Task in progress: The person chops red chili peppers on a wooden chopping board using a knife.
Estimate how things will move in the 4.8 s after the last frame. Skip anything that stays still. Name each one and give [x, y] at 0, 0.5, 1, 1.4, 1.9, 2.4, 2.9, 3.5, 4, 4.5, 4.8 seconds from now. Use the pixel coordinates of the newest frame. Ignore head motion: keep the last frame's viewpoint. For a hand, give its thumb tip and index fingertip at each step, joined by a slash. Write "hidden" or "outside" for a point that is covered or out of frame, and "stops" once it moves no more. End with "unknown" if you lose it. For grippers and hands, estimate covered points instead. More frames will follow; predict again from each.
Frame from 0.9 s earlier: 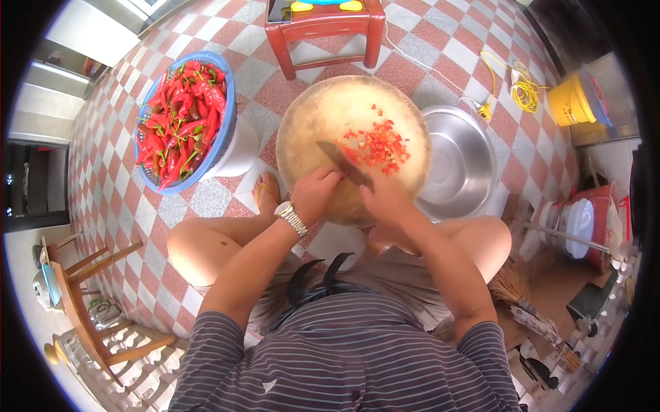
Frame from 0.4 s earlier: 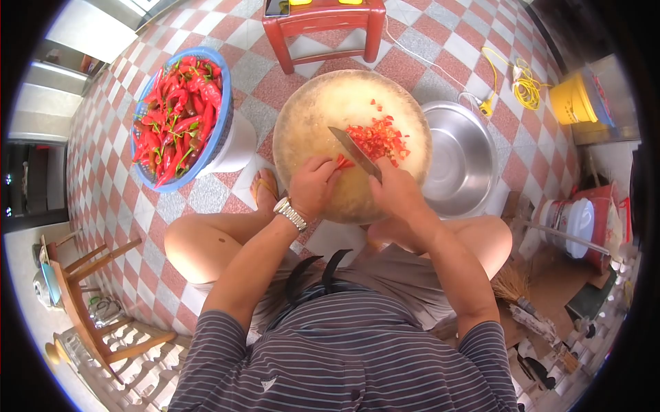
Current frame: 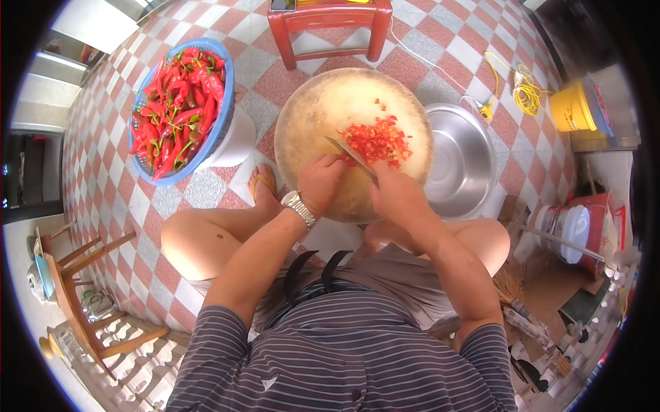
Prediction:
steel cleaver knife: [352, 157] [347, 158] [344, 158] [346, 159] [339, 157] [336, 159] [337, 162] [337, 165] [387, 143] [392, 157] [399, 155]
left hand: [342, 170]/[347, 165] [342, 170]/[346, 166] [340, 170]/[341, 167] [338, 174]/[339, 168] [333, 172]/[338, 168] [331, 177]/[336, 171] [330, 179]/[335, 173] [331, 179]/[335, 174] [323, 174]/[322, 171] [331, 168]/[328, 169] [342, 159]/[337, 161]
right hand: [373, 184]/[379, 176] [370, 183]/[376, 176] [367, 184]/[371, 178] [366, 184]/[371, 176] [361, 183]/[366, 177] [360, 186]/[365, 179] [359, 186]/[364, 177] [358, 192]/[362, 181] [394, 176]/[401, 164] [399, 191]/[405, 182] [401, 189]/[405, 182]

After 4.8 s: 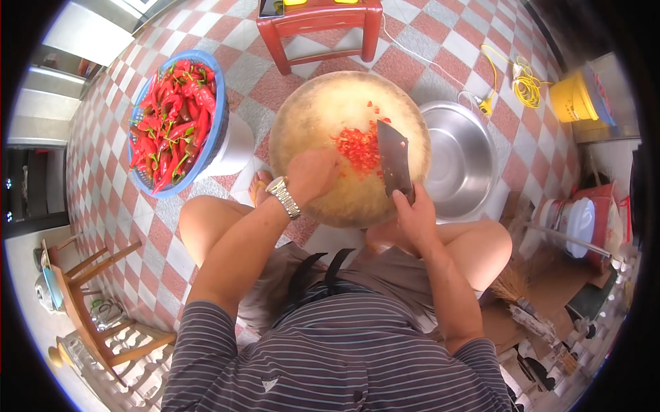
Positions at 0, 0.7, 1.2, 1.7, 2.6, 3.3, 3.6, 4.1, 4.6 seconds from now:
steel cleaver knife: [394, 159] [391, 159] [390, 159] [390, 158] [387, 156] [375, 161] [345, 185] [355, 189] [369, 159]
pile of chopped red chili: [363, 147] [363, 147] [363, 147] [363, 147] [363, 147] [363, 147] [363, 147] [363, 147] [376, 142]
left hand: [335, 165]/[330, 167] [344, 139]/[343, 134] [341, 153]/[337, 148] [339, 148]/[340, 147] outside [259, 374]/[306, 382] [296, 164]/[300, 155] [282, 157]/[288, 153] [283, 159]/[288, 155]
right hand: [397, 193]/[401, 185] [395, 194]/[399, 185] [395, 194]/[398, 186] [394, 193]/[399, 185] [389, 192]/[393, 185] [380, 198]/[386, 189] [366, 209]/[372, 198] [369, 213]/[377, 205] [388, 186]/[390, 172]

